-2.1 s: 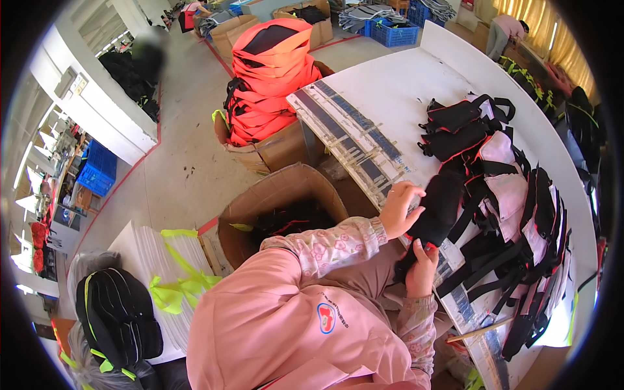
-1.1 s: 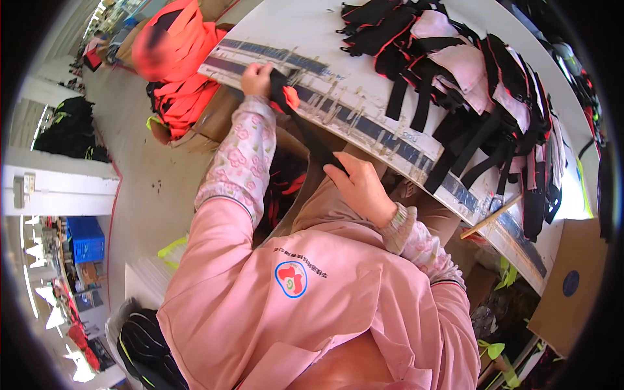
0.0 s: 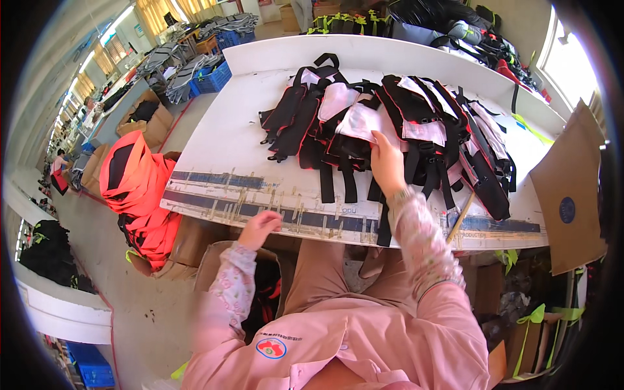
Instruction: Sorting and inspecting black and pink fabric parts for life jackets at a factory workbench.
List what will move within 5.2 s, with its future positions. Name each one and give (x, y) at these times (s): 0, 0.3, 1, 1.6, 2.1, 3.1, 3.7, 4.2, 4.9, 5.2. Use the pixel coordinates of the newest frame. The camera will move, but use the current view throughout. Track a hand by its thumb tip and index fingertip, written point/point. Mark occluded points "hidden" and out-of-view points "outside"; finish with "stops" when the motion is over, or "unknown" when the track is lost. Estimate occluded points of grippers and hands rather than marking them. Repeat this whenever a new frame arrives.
black and orange padded strap piece: (361, 124) (324, 188) (318, 196) (312, 194) (314, 191) (321, 198) (327, 197) (312, 196) (318, 212) (312, 208)
left hand: (276, 221)/(279, 218) (328, 202)/(324, 190) (330, 243)/(321, 216) (315, 229)/(317, 219) (300, 220)/(297, 211) (305, 203)/(319, 205) (295, 211)/(314, 208) (284, 194)/(301, 202) (312, 213)/(311, 220) (309, 202)/(311, 212)
right hand: (378, 147)/(377, 135) (344, 230)/(346, 212) (336, 233)/(336, 223) (329, 222)/(331, 217) (321, 206)/(324, 207) (344, 191)/(330, 194) (359, 192)/(349, 195) (340, 210)/(311, 220) (307, 247)/(325, 218) (310, 240)/(327, 211)

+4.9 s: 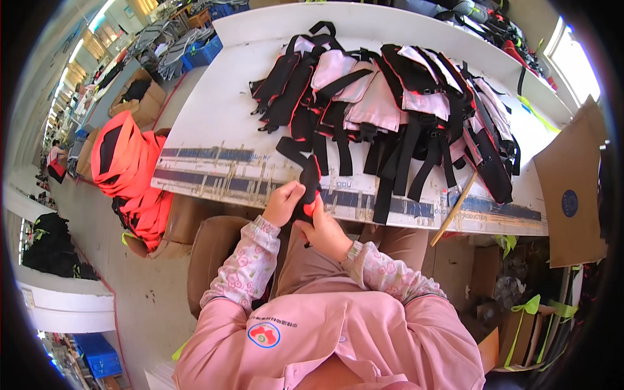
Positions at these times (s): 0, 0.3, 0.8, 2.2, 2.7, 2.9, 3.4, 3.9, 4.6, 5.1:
black and orange padded strap piece: (309, 187) (302, 182) (253, 189) hidden hidden hidden hidden hidden hidden hidden
black and orange padded strap piece: (375, 105) (375, 105) (375, 105) (376, 102) (351, 152) (324, 169) (306, 170) (314, 183) (316, 181) (332, 173)
left hand: (302, 188)/(302, 195) (299, 177)/(301, 188) (219, 137)/(217, 150) (217, 209)/(217, 205) (310, 184)/(325, 178) (318, 184)/(313, 173) (326, 208)/(308, 185) (294, 197)/(296, 189) (295, 180)/(309, 177) (300, 188)/(318, 181)
right hand: (298, 225)/(317, 193) (301, 217)/(319, 186) (281, 225)/(284, 229) (362, 127)/(365, 117) (373, 171)/(369, 160) (348, 206)/(353, 182) (332, 196)/(330, 189) (322, 190)/(320, 191) (332, 176)/(321, 175) (352, 172)/(340, 177)

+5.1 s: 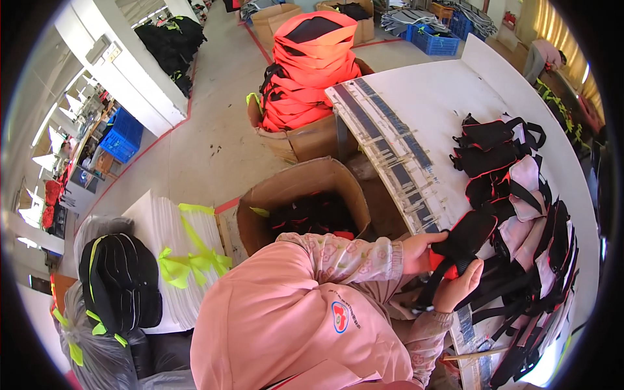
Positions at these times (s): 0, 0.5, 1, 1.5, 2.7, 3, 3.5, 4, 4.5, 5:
black and orange padded strap piece: (462, 244) (469, 236) (464, 247) (439, 219) (414, 187) (357, 178) (313, 225) hidden hidden hidden
black and orange padded strap piece: (525, 180) (525, 180) (525, 180) (525, 180) (525, 180) (525, 180) (525, 180) (523, 183) (479, 250) (459, 220)
left hand: (447, 233)/(459, 242) (443, 234)/(457, 243) (437, 229)/(450, 237) (435, 196)/(445, 206) (428, 124)/(417, 130) (345, 92)/(335, 97) (297, 152)/(294, 151) (407, 194)/(416, 172) (453, 254)/(465, 237) (425, 245)/(437, 235)
right hand: (480, 263)/(470, 256) (480, 268)/(474, 264) (487, 268)/(480, 255) (455, 253)/(434, 242) (423, 239)/(417, 244) (385, 263)/(380, 261) (503, 202)/(508, 195) (501, 212)/(503, 205) (521, 248)/(524, 238) (432, 264)/(449, 251)

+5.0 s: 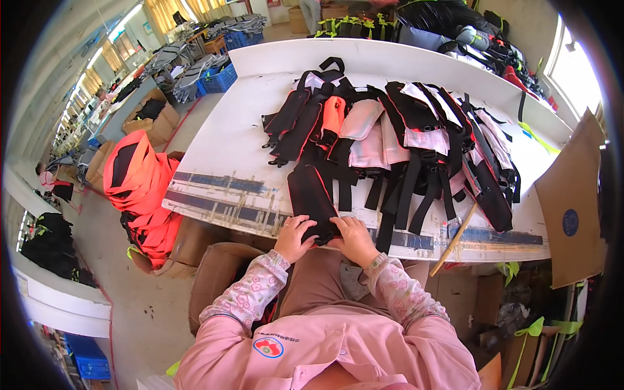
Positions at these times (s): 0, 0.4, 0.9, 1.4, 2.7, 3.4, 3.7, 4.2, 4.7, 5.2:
black and orange padded strap piece: (312, 200) (312, 200) (310, 199) (319, 204) (329, 198) (318, 212) (317, 218) (307, 216) (312, 216) (293, 216)
left hand: (314, 239)/(314, 224) (316, 239)/(316, 226) (313, 228)/(314, 222) (301, 226)/(301, 215) (311, 225)/(325, 218) (284, 216)/(300, 205) (298, 222)/(312, 213) (288, 204)/(294, 203) (315, 221)/(310, 222) (279, 187)/(277, 199)
right hand: (333, 244)/(333, 224) (338, 234)/(337, 230) (328, 225)/(331, 218) (330, 224)/(328, 216) (358, 197)/(347, 202) (356, 199)/(343, 201) (344, 205)/(336, 208) (315, 240)/(312, 238) (317, 245)/(328, 222) (302, 244)/(307, 232)

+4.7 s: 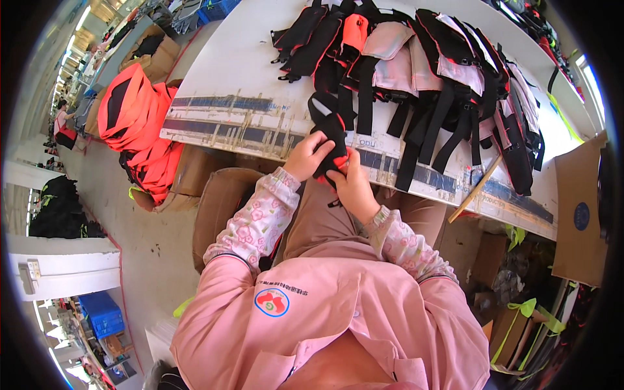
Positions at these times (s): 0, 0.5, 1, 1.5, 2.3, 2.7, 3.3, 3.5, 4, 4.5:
black and orange padded strap piece: (331, 138) (307, 137) (247, 154) (219, 202) hidden hidden hidden hidden hidden hidden
black and orange padded strap piece: (387, 41) (387, 41) (387, 41) (387, 41) (369, 45) (374, 146) (385, 148) (378, 151) (363, 160) (339, 159)
orange padded piece with black edge: (355, 32) (355, 32) (355, 32) (355, 32) (355, 32) (354, 35) (277, 22) (190, 98) (239, 225) hidden
left hand: (332, 145)/(325, 146) (291, 105)/(288, 119) (206, 101)/(207, 112) (158, 196)/(157, 198) (301, 125)/(289, 98) (344, 64)/(334, 54) (241, 34)/(239, 32) (157, 126)/(156, 118) (247, 246)/(243, 229) (324, 137)/(314, 113)
right hand: (332, 172)/(347, 148) (316, 170)/(322, 156) (275, 194)/(286, 201) (273, 206)/(262, 187) (376, 72)/(371, 61) (437, 98)/(434, 90) (429, 122)/(429, 116) (424, 116)/(423, 109) (394, 104)/(389, 95) (339, 135)/(347, 124)

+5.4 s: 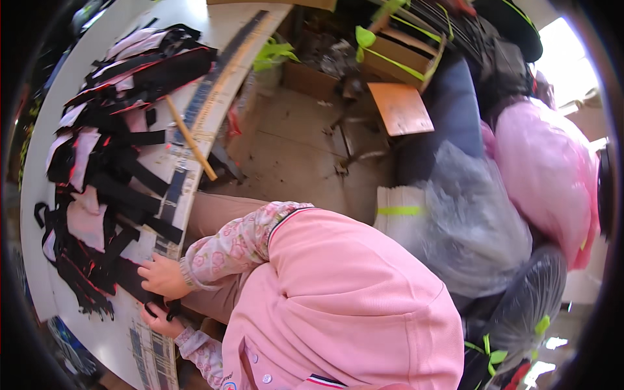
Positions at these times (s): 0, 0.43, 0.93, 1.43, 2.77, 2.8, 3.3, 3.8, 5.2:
black and orange padded strap piece: (137, 281) (152, 287) (137, 292) (151, 292) (134, 294) (134, 297) (126, 297) (129, 314) (148, 333)
left hand: (149, 301)/(145, 300) (158, 295)/(150, 296) (149, 310)/(154, 294) (145, 306)/(145, 283) (145, 316)/(145, 302) (144, 319)/(143, 307) (135, 323)/(144, 315) (134, 340)/(127, 318) (118, 333)/(126, 339)
right hand: (163, 298)/(156, 286) (149, 287)/(145, 280) (150, 300)/(147, 291) (135, 271)/(139, 273) (136, 272)/(139, 275) (134, 269)/(137, 272) (127, 253)/(130, 264) (150, 307)/(154, 302) (163, 335)/(169, 330)

